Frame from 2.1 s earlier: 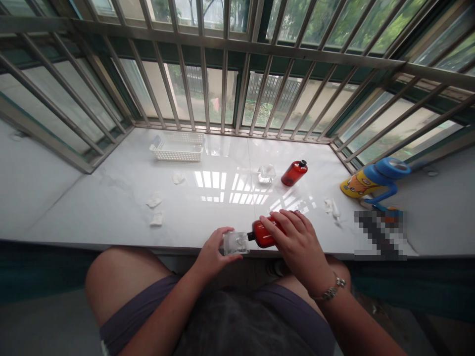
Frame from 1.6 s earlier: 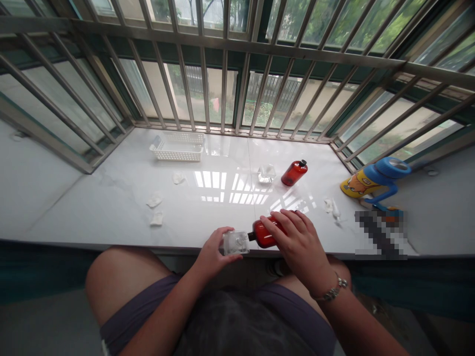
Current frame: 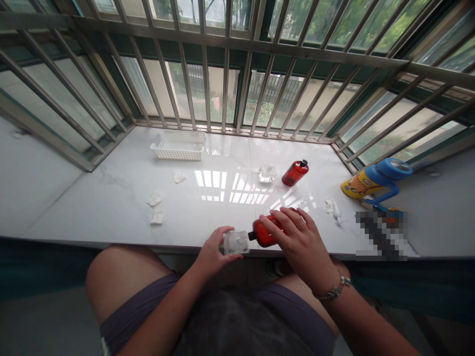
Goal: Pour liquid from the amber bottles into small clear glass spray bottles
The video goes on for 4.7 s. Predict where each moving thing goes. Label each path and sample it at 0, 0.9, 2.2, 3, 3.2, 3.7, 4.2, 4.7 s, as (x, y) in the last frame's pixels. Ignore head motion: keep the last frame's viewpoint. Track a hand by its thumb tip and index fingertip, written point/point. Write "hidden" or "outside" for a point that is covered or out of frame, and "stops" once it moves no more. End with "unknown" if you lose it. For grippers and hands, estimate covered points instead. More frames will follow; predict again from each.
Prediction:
amber bottle: (271, 229) (269, 228) (266, 226) (265, 225) (264, 225) (264, 225) (261, 236) (265, 222)
small clear glass spray bottle: hidden (236, 243) (236, 242) (236, 243) (236, 243) (236, 243) (235, 242) (230, 235)
right hand: (280, 231)/(262, 218) (279, 231)/(259, 219) (275, 230)/(254, 219) (269, 230)/(251, 220) (269, 230)/(251, 220) (268, 231)/(250, 220) (268, 240)/(262, 222) (252, 233)/(265, 211)

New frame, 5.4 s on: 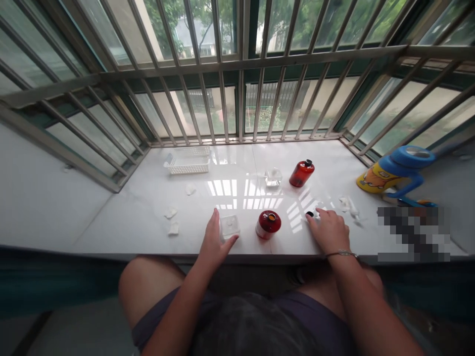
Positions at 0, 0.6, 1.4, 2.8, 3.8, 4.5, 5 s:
amber bottle: (268, 224) (268, 224) (270, 223) (270, 222) (273, 217) (308, 192) (308, 192)
black bottle cap: (310, 215) (291, 218) (281, 216) (272, 215) (278, 209) (317, 180) (317, 180)
left hand: (234, 234)/(218, 211) (261, 246)/(265, 229) (270, 251)/(281, 224) (266, 249)/(280, 223) (268, 256)/(281, 231) (236, 249)/(238, 228) (243, 254)/(246, 231)
right hand: (310, 216)/(316, 210) (293, 220)/(289, 215) (281, 221)/(279, 212) (281, 222)/(284, 209) (280, 212)/(284, 210) (330, 184)/(335, 181) (344, 204)/(350, 206)

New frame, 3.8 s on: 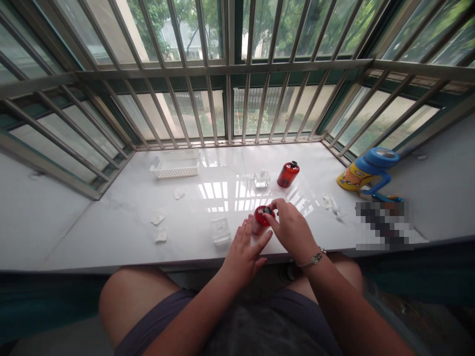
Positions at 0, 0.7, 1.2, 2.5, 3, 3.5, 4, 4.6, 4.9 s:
amber bottle: (262, 218) (292, 191) stops
small clear glass spray bottle: (220, 231) (220, 231) (228, 231) (233, 235) stops
black bottle cap: (266, 210) (302, 180) stops
white spray pump top: (335, 211) (334, 207) (334, 205) (234, 227) stops
left hand: (259, 257)/(270, 231) (227, 252)/(229, 230) (234, 256)/(237, 233) (237, 260)/(242, 235) stops
right hand: (269, 212)/(272, 210) (314, 184)/(318, 180) (327, 202)/(333, 204) (235, 233)/(234, 215) (239, 234)/(246, 215) (236, 247)/(245, 218) (236, 247)/(245, 220) (235, 233)/(236, 215) (232, 231)/(238, 222)

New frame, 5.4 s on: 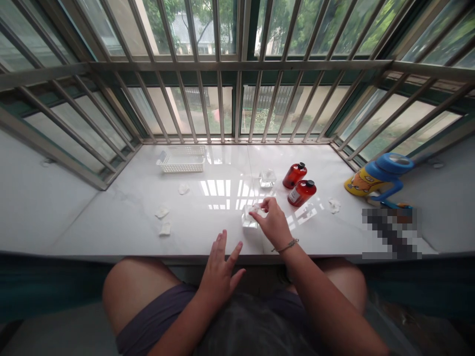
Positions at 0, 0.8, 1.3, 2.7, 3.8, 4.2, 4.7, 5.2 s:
amber bottle: (301, 194) (301, 194) (301, 194) (301, 194) (301, 194) (301, 194) (290, 194) (296, 195)
amber bottle: (295, 176) (295, 176) (295, 176) hidden (239, 207) stops
small clear glass spray bottle: (251, 218) (271, 201) (271, 201) (271, 201) (271, 201) (269, 191) (263, 183) (263, 183)
small clear glass spray bottle: (266, 180) (266, 180) (259, 185) (212, 221) stops
white spray pump top: (256, 209) hidden hidden (267, 175) stops
left hand: (238, 265)/(242, 244) (228, 279)/(232, 260) (227, 279)/(231, 261) (224, 243)/(222, 222) stops
right hand: (252, 211)/(262, 207) (267, 175)/(274, 169) (254, 179)/(258, 175) unknown

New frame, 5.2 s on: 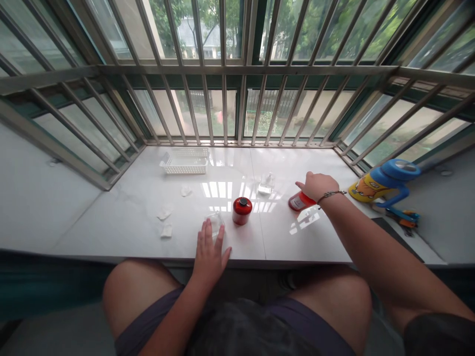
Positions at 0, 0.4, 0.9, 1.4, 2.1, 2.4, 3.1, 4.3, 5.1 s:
amber bottle: (301, 201) (295, 198) (294, 184) stops
amber bottle: (241, 211) (241, 211) (241, 211) (238, 222) (246, 228) stops
black bottle cap: (243, 202) (243, 202) (243, 202) (237, 217) (245, 225) stops
left hand: (226, 246)/(224, 227) (226, 246)/(224, 226) (222, 245)/(221, 228) (242, 247)/(233, 223) (254, 234)/(248, 216) (252, 234)/(250, 217) (254, 236)/(244, 219) (255, 236)/(245, 215) (245, 228)/(243, 216)
right hand: (296, 183)/(308, 183) (293, 200)/(297, 185) (277, 176)/(282, 169) (230, 223)/(233, 211) (237, 232)/(242, 217) (235, 234)/(242, 217) (235, 233)/(242, 217) (233, 236)/(243, 217) (234, 240)/(243, 218)

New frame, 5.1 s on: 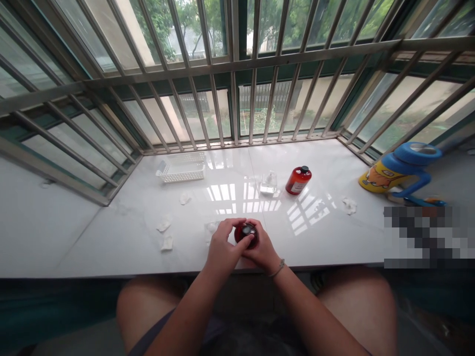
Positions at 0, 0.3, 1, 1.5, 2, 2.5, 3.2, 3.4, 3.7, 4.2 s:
amber bottle: (246, 235) (247, 235) (247, 236) (247, 236) (245, 238) (245, 238) (245, 238) (245, 238) (245, 238) (257, 223)
black bottle cap: (247, 229) (247, 229) (246, 233) (245, 230) (215, 233) (238, 259) (320, 218) stops
left hand: (247, 236)/(244, 223) (249, 234)/(249, 226) (248, 237)/(244, 229) (245, 234)/(240, 228) (212, 226)/(219, 234) (234, 255)/(239, 252) (227, 267)/(224, 278) (220, 263)/(213, 267) (222, 253)/(214, 243) (220, 232)/(219, 225)
right hand: (237, 249)/(245, 224) (238, 247)/(245, 223) (238, 248)/(246, 224) (237, 248)/(245, 224) (241, 257)/(256, 221) (242, 267)/(236, 254) (317, 218)/(318, 214) (317, 215)/(320, 211) (274, 235)/(278, 217) (253, 234)/(267, 210)

